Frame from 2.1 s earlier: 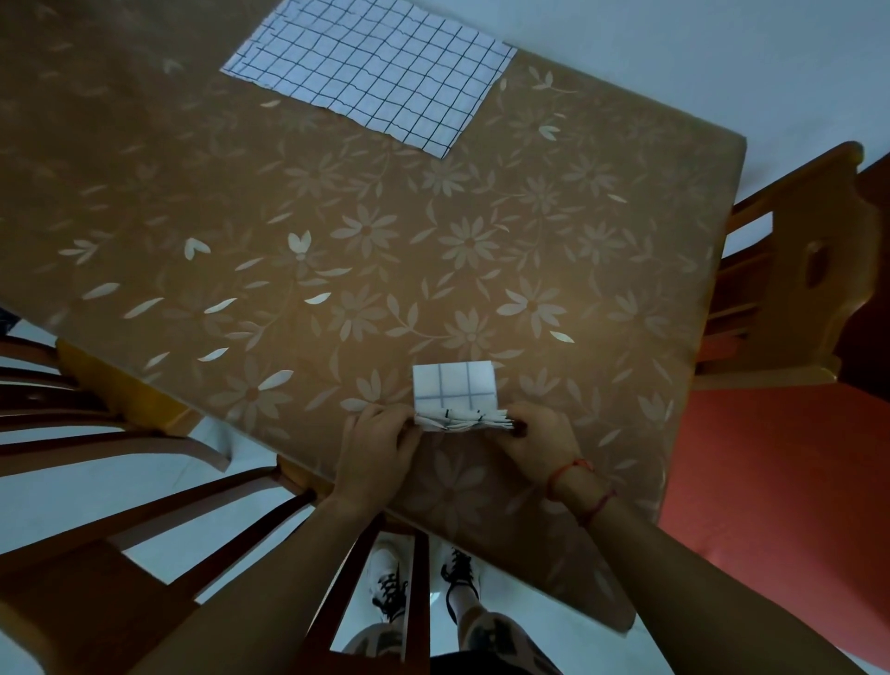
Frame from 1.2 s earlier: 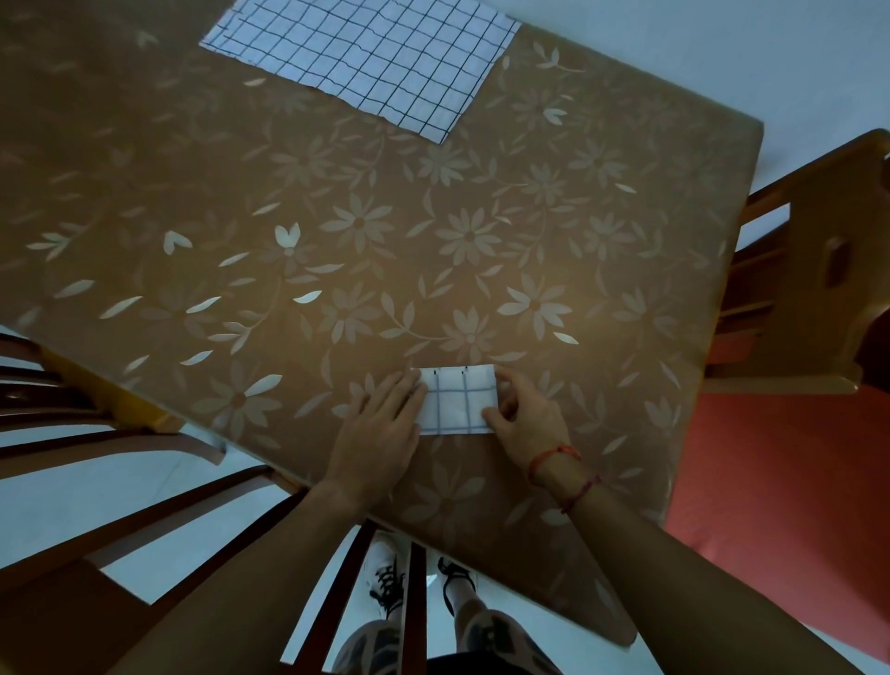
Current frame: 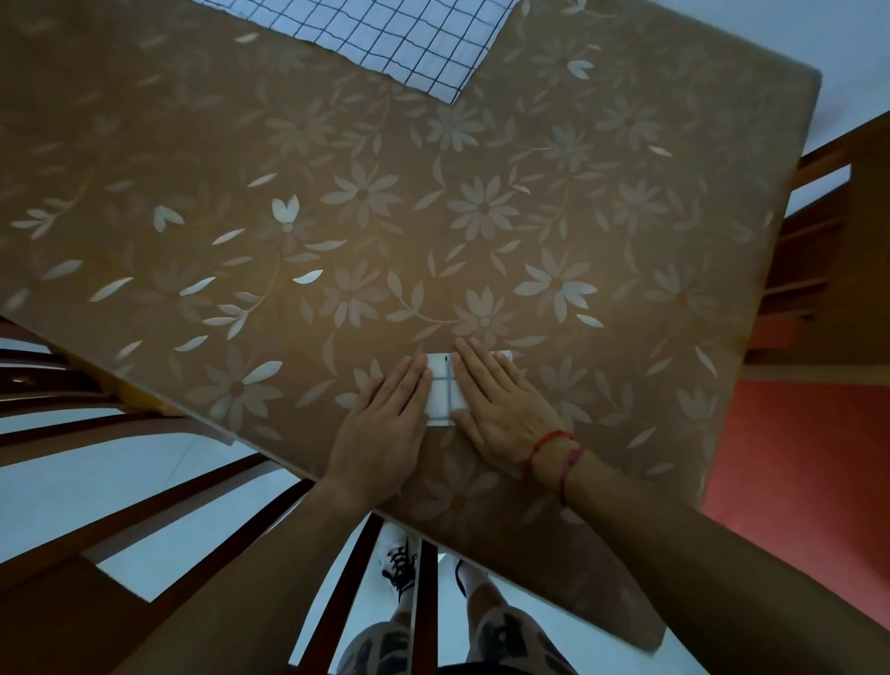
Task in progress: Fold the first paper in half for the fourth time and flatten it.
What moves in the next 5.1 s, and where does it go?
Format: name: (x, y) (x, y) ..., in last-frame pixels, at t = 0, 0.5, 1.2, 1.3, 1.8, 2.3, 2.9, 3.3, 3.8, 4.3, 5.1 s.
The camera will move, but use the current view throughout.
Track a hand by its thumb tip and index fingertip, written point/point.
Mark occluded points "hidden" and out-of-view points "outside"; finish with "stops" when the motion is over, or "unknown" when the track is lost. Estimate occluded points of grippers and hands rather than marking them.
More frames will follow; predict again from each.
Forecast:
white grid-patterned paper: (462, 388) (463, 388) (459, 389) (458, 391) (446, 402) (435, 388) (518, 367) (610, 321) (602, 289) (609, 292) (610, 286)
left hand: (421, 410)/(422, 370) (424, 409)/(422, 372) (424, 401)/(435, 346) (423, 395)/(436, 336) (401, 394)/(413, 371) (393, 393)/(395, 380) (469, 364)/(468, 356) (564, 298)/(565, 292) (559, 275)/(561, 268) (571, 270)/(568, 265) (586, 283)/(588, 261)
right hand: (457, 404)/(462, 352) (489, 405)/(499, 355) (482, 400)/(484, 336) (481, 399)/(482, 333) (493, 387)/(484, 346) (486, 393)/(484, 382) (563, 374)/(562, 368) (650, 339)/(653, 337) (636, 303)/(647, 304) (646, 303)/(644, 301) (608, 289)/(611, 262)

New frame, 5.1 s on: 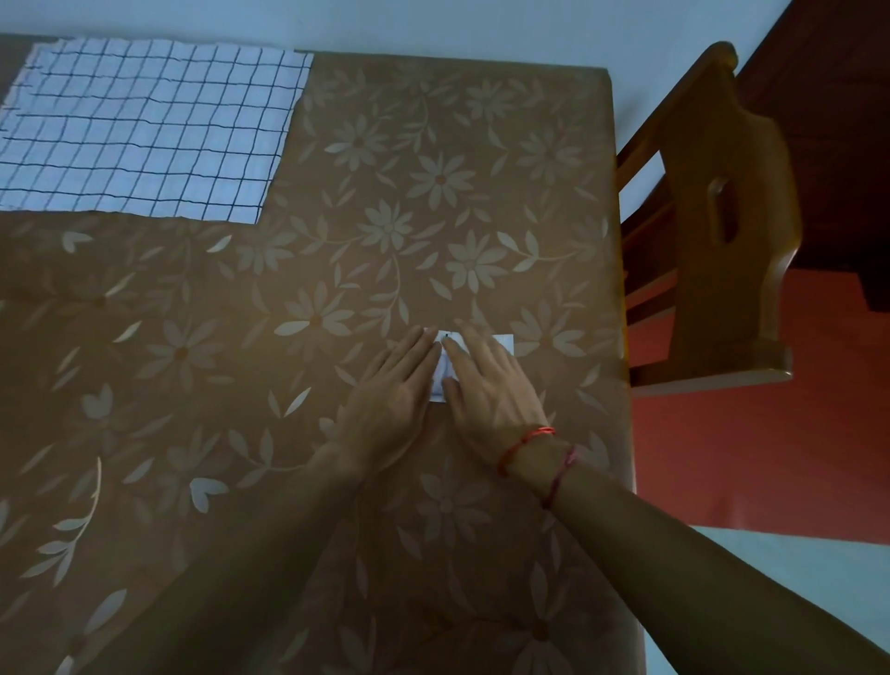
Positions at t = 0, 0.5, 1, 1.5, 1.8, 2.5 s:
left hand: (431, 374)/(433, 342) (423, 393)/(428, 345) (417, 365)/(424, 326) (383, 350)/(407, 347) (393, 371)/(410, 365) (393, 368)/(415, 361)
right hand: (455, 372)/(454, 338) (462, 384)/(469, 338) (485, 388)/(492, 339) (527, 332)/(507, 355) (515, 334)/(499, 352) (514, 336)/(498, 360)

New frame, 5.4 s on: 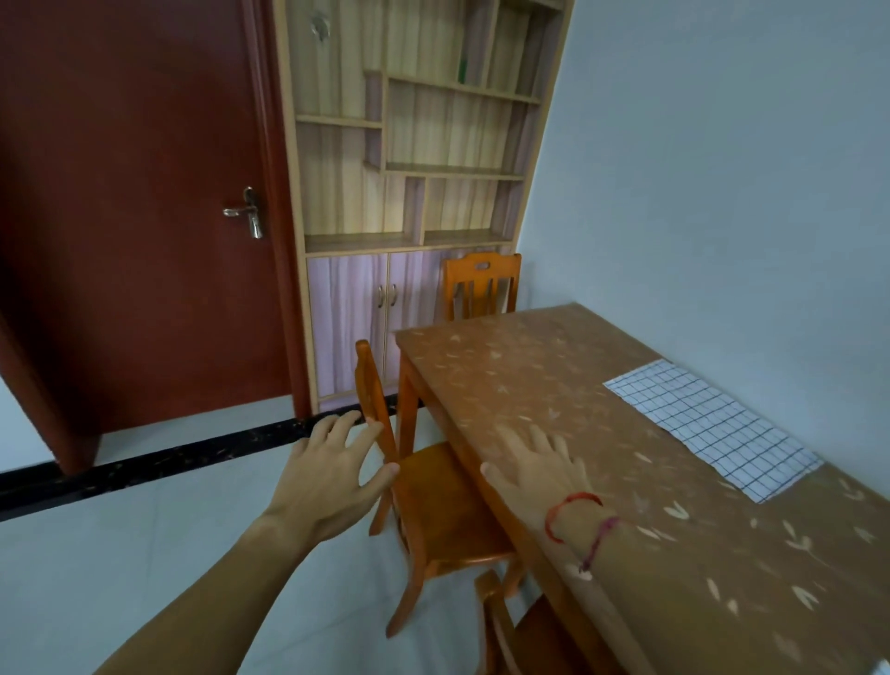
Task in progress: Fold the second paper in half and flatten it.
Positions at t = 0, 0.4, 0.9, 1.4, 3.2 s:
left hand: (395, 461)/(382, 422) (409, 415)/(401, 374) (461, 357)/(459, 332) (525, 354)/(528, 338) (643, 412)/(647, 402)
right hand: (485, 461)/(497, 421) (469, 421)/(490, 381) (500, 364)/(522, 346) (561, 374)/(588, 363) (688, 446)/(712, 441)

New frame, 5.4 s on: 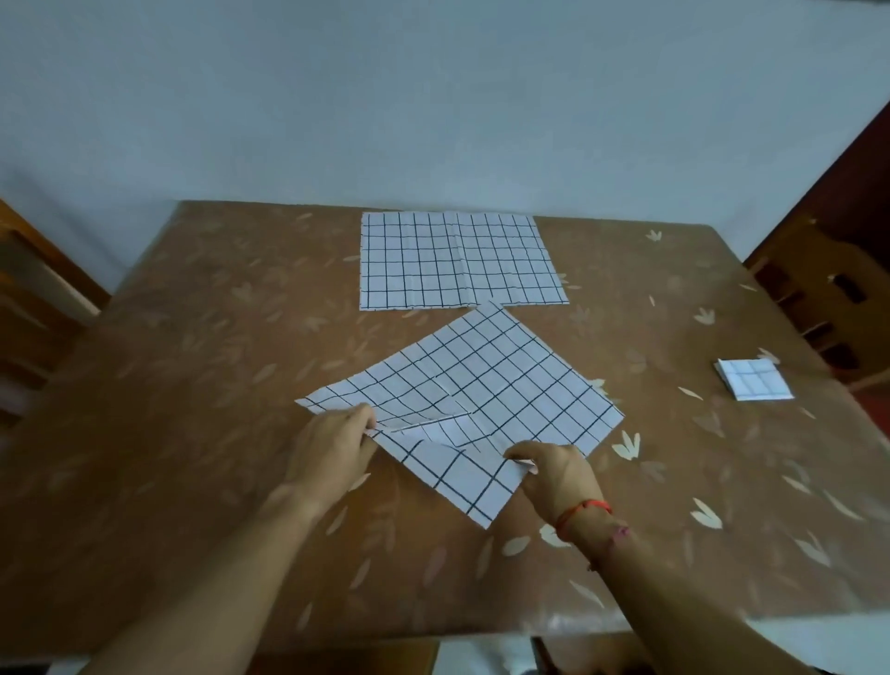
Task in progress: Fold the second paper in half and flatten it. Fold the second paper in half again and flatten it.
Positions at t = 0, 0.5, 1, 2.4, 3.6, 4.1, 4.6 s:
white grid-patterned paper: hidden (446, 468) (460, 542) (432, 517) (433, 533) (433, 537) (436, 541)

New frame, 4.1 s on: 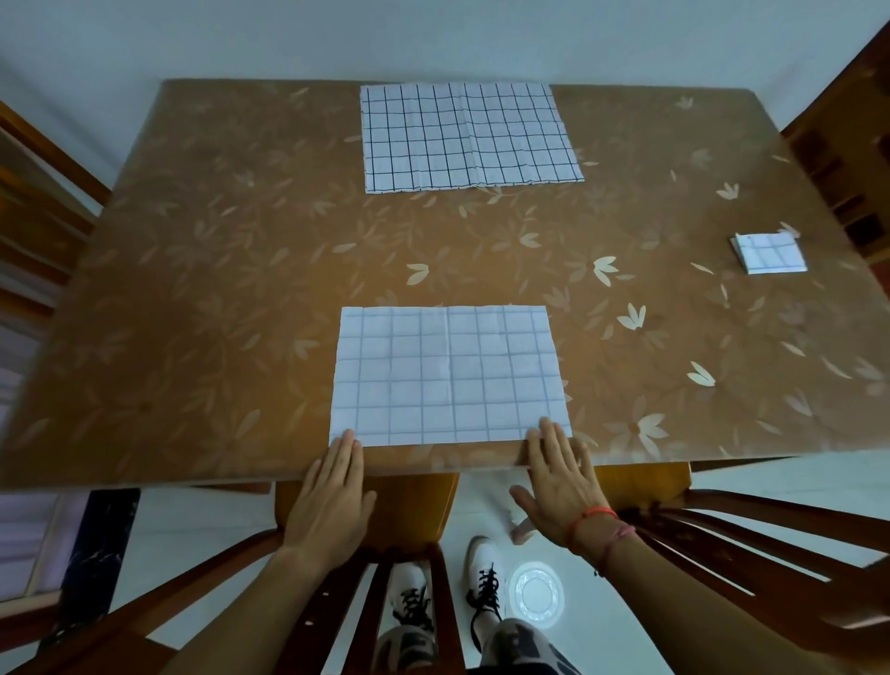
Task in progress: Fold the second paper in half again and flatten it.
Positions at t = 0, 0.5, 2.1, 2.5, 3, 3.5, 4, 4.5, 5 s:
white grid-patterned paper: (448, 374) (448, 375) (474, 362) (471, 364) (456, 392) (457, 414) (452, 372) stops
left hand: (374, 483)/(356, 433) (366, 472)/(353, 431) (463, 427)/(447, 398) (443, 433)/(451, 411) (419, 448)/(434, 430) (377, 443)/(392, 439) (379, 411)/(380, 425) (384, 409)/(377, 413) (449, 469)/(444, 428)
right hand: (513, 481)/(533, 425) (546, 435)/(560, 411) (529, 410)/(535, 410) (491, 407)/(488, 408) (557, 430)/(564, 407) (590, 455)/(590, 443) (509, 380)/(521, 377) (517, 395)/(527, 366) (447, 467)/(447, 421)

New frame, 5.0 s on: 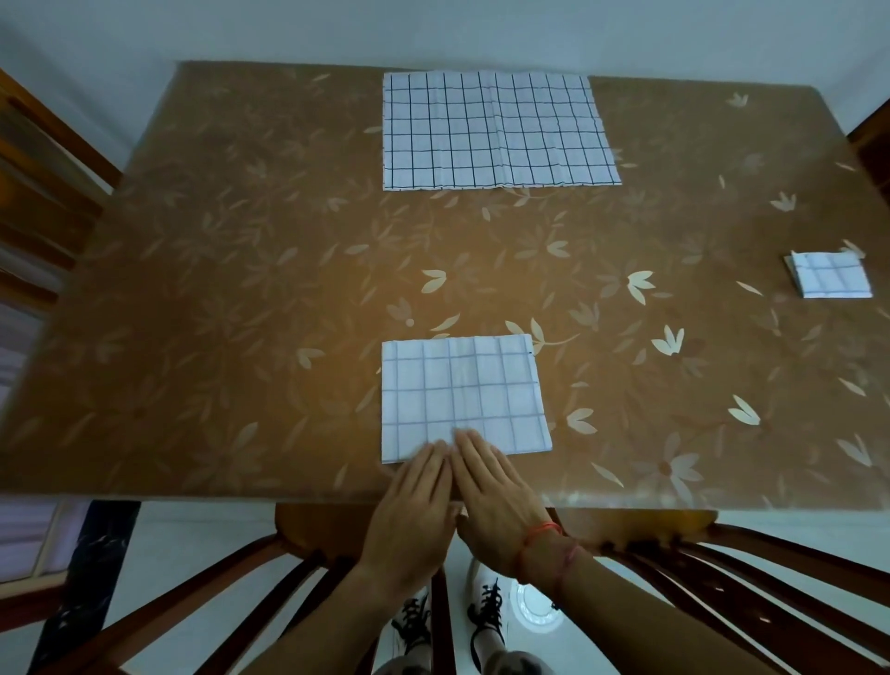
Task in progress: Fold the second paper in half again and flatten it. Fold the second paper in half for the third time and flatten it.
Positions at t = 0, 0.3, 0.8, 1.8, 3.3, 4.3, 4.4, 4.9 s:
white grid-patterned paper: (463, 397) (464, 398) (463, 398) (463, 397) (491, 393) (473, 449) (472, 449) (474, 423)
left hand: (456, 504)/(453, 457) (445, 493)/(437, 460) (399, 508)/(385, 469) (436, 469)/(431, 434) (466, 462)/(462, 408) (395, 489)/(415, 463) (399, 481)/(412, 461) (407, 448)/(407, 460)
right hand: (455, 503)/(457, 450) (443, 515)/(453, 458) (500, 516)/(525, 459) (540, 396)/(547, 387) (528, 439)/(531, 422) (544, 488)/(531, 483) (548, 479)/(528, 475) (527, 449)/(538, 455)

